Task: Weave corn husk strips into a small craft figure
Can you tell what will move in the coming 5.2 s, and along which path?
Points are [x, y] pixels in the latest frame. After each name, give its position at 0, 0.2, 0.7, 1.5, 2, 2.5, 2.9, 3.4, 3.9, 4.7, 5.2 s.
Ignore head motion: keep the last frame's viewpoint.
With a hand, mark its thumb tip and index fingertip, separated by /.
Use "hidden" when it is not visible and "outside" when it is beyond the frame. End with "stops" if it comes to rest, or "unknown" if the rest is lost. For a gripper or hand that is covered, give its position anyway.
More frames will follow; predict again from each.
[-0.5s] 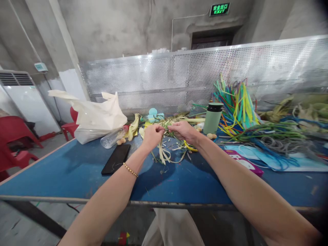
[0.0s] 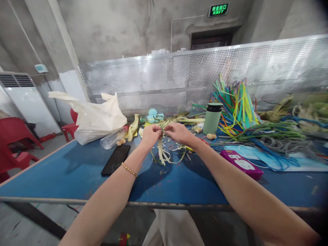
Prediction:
left hand: [162, 133]/[162, 133] [163, 132]/[161, 132] [162, 132]/[160, 128] [162, 132]/[165, 131] [164, 132]/[162, 135] [161, 134]/[163, 134] [161, 133]/[162, 132] [160, 132]/[163, 134] [155, 135]/[158, 136] [160, 132]/[160, 133] [160, 129]/[157, 130]
right hand: [167, 133]/[165, 134] [163, 133]/[162, 133] [164, 132]/[164, 134] [166, 133]/[168, 136] [165, 132]/[163, 133] [164, 133]/[164, 135] [164, 131]/[165, 132] [164, 131]/[165, 134] [170, 137]/[172, 139] [167, 125]/[168, 129] [162, 125]/[168, 131]

